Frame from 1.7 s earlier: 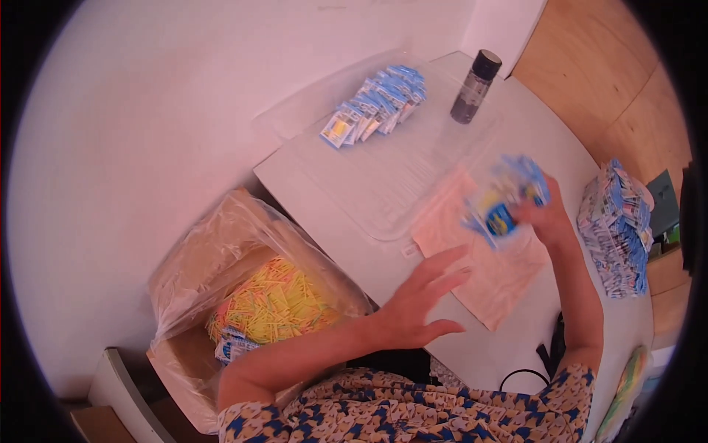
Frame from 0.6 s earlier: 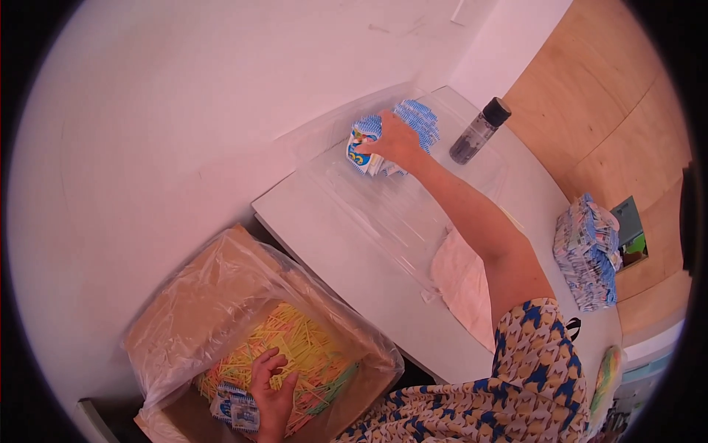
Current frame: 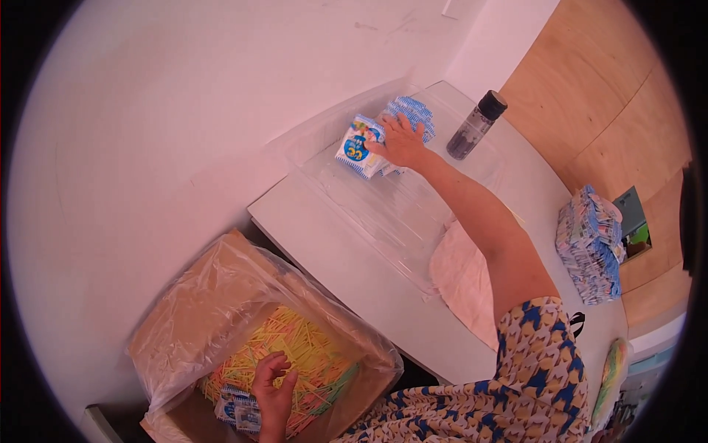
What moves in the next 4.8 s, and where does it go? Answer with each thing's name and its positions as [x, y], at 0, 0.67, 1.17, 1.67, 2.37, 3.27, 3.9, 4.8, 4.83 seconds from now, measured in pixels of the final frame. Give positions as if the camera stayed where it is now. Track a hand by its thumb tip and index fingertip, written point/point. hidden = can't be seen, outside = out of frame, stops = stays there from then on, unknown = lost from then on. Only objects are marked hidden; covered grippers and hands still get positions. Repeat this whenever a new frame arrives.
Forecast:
stack of blue and white packets: [362, 146] [289, 315] stops
blue and white packet: hidden hidden hidden hidden hidden [207, 426] [216, 398] [265, 426] [263, 426]
left hand: [295, 374]/[284, 358] [216, 358]/[208, 341] [237, 403]/[230, 388] [236, 422]/[228, 411] [239, 426]/[214, 408] [199, 442]/[197, 437] [208, 415]/[210, 416] [252, 439]/[252, 434] [250, 439]/[251, 434]
right hand: [364, 153]/[379, 118] [363, 135]/[371, 105] [355, 172]/[346, 163] [369, 186]/[365, 182] [264, 421]/[248, 423] outside/[205, 436] [284, 399]/[286, 394] [228, 428]/[237, 426] [226, 427]/[235, 424]

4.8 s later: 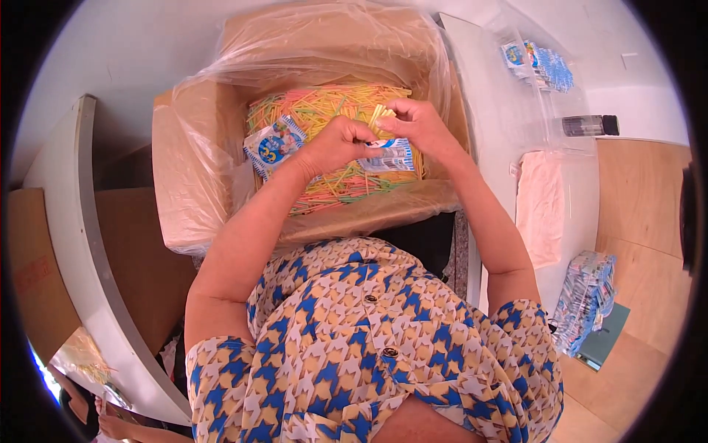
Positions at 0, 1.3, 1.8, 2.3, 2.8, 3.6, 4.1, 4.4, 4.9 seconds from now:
blue and white packet: [388, 155] [458, 146] [469, 154] [530, 175] [558, 229] [516, 225] stops
blue and white packet: hidden hidden hidden hidden hidden hidden [303, 129] [333, 120] [347, 108]
bundle of yellow sticks: [381, 119] [472, 134] [472, 139] hidden hidden hidden hidden hidden hidden
left hand: [377, 157]/[380, 152] [427, 148]/[430, 147] [426, 150]/[429, 147] [386, 147]/[382, 138] [305, 161]/[302, 136] [294, 133]/[296, 127] [299, 137]/[293, 126] [326, 119]/[321, 121] [349, 100]/[353, 101]
right hand: [379, 122]/[384, 128] [460, 114]/[470, 123] [454, 134]/[465, 133] [527, 171]/[528, 155] [566, 221]/[571, 217] [345, 142]/[350, 124] [313, 140]/[315, 137] [353, 112]/[353, 112] [415, 156]/[414, 148]

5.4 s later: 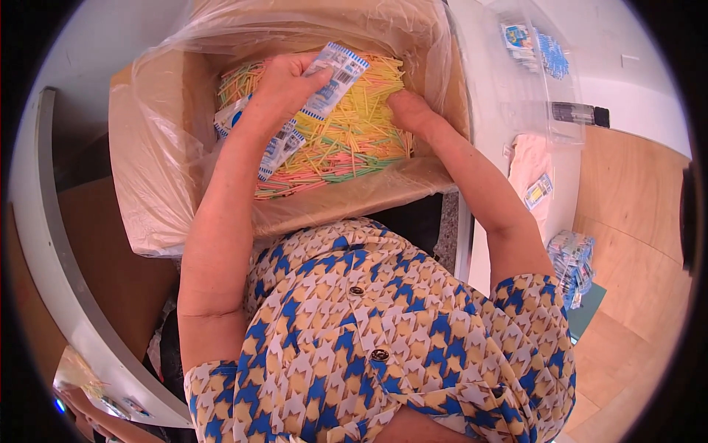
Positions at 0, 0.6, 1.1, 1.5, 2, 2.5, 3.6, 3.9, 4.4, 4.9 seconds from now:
blue and white packet: [332, 80] [348, 142] [344, 131] [315, 103] [321, 104] [316, 101] [309, 98] [311, 99] [311, 105] [308, 106]
bundle of yellow sticks: hidden [337, 91] [338, 77] [371, 165] [357, 92] [356, 94] [307, 93] hidden hidden hidden
left hand: [331, 73]/[335, 77] [339, 150]/[346, 146] [332, 132]/[337, 129] [298, 106]/[309, 100] [302, 108]/[309, 108] [302, 119]/[305, 110] [298, 106]/[310, 105] [293, 104]/[307, 102] [289, 106]/[303, 105] [287, 108]/[300, 106]
right hand: [399, 112]/[393, 108] [331, 108]/[330, 107] [315, 78]/[322, 79] [359, 148]/[369, 144] [335, 56]/[353, 69] [334, 58]/[353, 70] [298, 78]/[312, 71] [313, 62]/[310, 71] [322, 61]/[321, 59] [352, 59]/[347, 47]

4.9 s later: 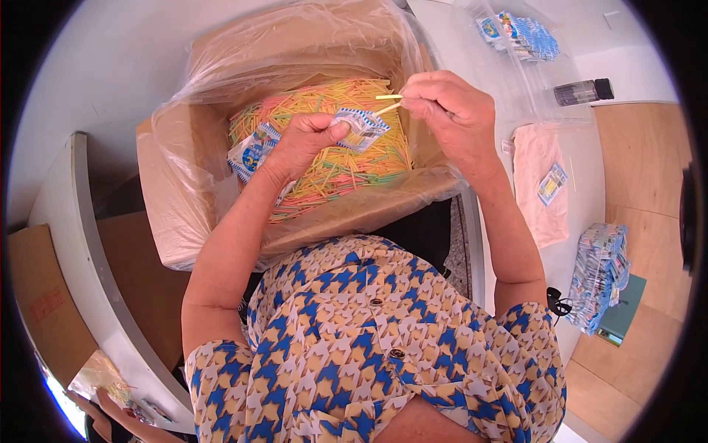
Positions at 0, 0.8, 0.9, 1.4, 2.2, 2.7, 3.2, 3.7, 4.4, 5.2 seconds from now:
blue and white packet: [361, 128] [356, 131] [356, 126] [569, 159] [561, 192] [560, 193] [561, 203] [563, 222] stops
blue and white packet: hidden hidden hidden hidden hidden [301, 146] [302, 135] [389, 122] [433, 123] [442, 189]
left hand: [350, 127]/[358, 128] [343, 132]/[353, 132] [350, 126]/[360, 127] [335, 118]/[329, 106] [293, 158]/[274, 120] [296, 170]/[283, 149] [281, 128]/[279, 127] [377, 109]/[378, 110] [429, 123]/[432, 123] [436, 188]/[436, 187]
right hand: [410, 100]/[408, 92] [376, 117]/[371, 106] [381, 113]/[378, 97] [584, 151]/[581, 145] [567, 190]/[573, 176] [576, 190]/[581, 185] [562, 153]/[569, 139] [404, 118]/[404, 103] [441, 171]/[435, 167] [438, 161]/[437, 158]

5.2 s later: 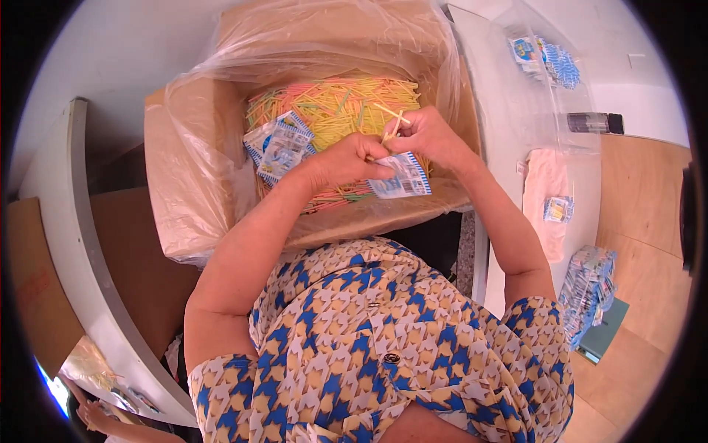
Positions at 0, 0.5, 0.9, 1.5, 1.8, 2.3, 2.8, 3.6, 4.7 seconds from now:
blue and white packet: [399, 176] [390, 174] [390, 169] [374, 137] [412, 143] [411, 144] [409, 143] [508, 142] [558, 210]
bundle of yellow sticks: [392, 127] [387, 133] [382, 123] [401, 189] [453, 198] [480, 159] [452, 138] hidden hidden
left hand: [390, 176]/[391, 174] [383, 162]/[387, 159] [385, 156]/[386, 155] [362, 141]/[369, 140] [416, 149]/[418, 151] [416, 155]/[420, 148] [410, 148]/[414, 150] [475, 140]/[472, 132] [277, 138]/[270, 130]
right hand: [391, 144]/[389, 141] [412, 101]/[401, 111] [381, 117]/[386, 126] [390, 177]/[399, 176] [444, 184]/[451, 188] [471, 127]/[487, 151] [453, 127]/[457, 124] [564, 157]/[563, 138] [376, 128]/[370, 95]

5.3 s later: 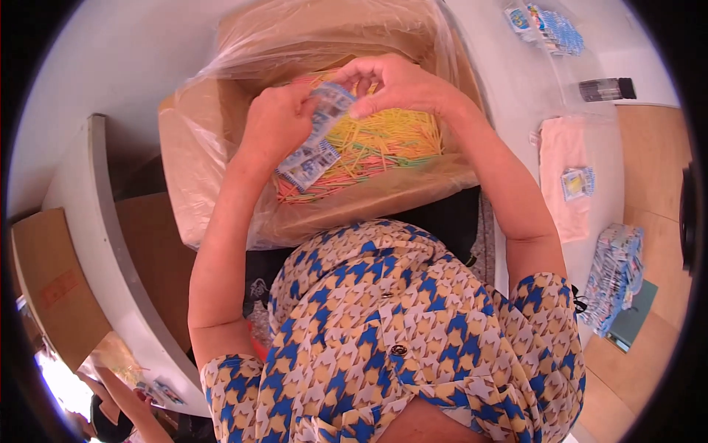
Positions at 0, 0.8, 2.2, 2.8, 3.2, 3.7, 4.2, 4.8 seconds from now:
blue and white packet: [327, 111] [383, 110] [387, 166] [374, 138] [398, 165] [419, 176] [399, 144] [399, 134]
bundle of yellow sticks: hidden hidden [378, 128] [427, 171] [440, 147] [423, 129] [450, 172] [457, 140]
left hand: [313, 96]/[304, 103] [373, 108]/[369, 112] [385, 159]/[385, 156] [374, 122]/[384, 127] [394, 145]/[402, 147] [411, 167]/[413, 166] [391, 133]/[395, 137] [399, 140]/[407, 132]
right hand: [348, 105]/[347, 93] [423, 156]/[422, 150] [376, 125]/[373, 107] [413, 152]/[423, 150] [423, 134]/[433, 136] [400, 128]/[415, 126] [444, 154]/[453, 153] [443, 109]/[460, 119]

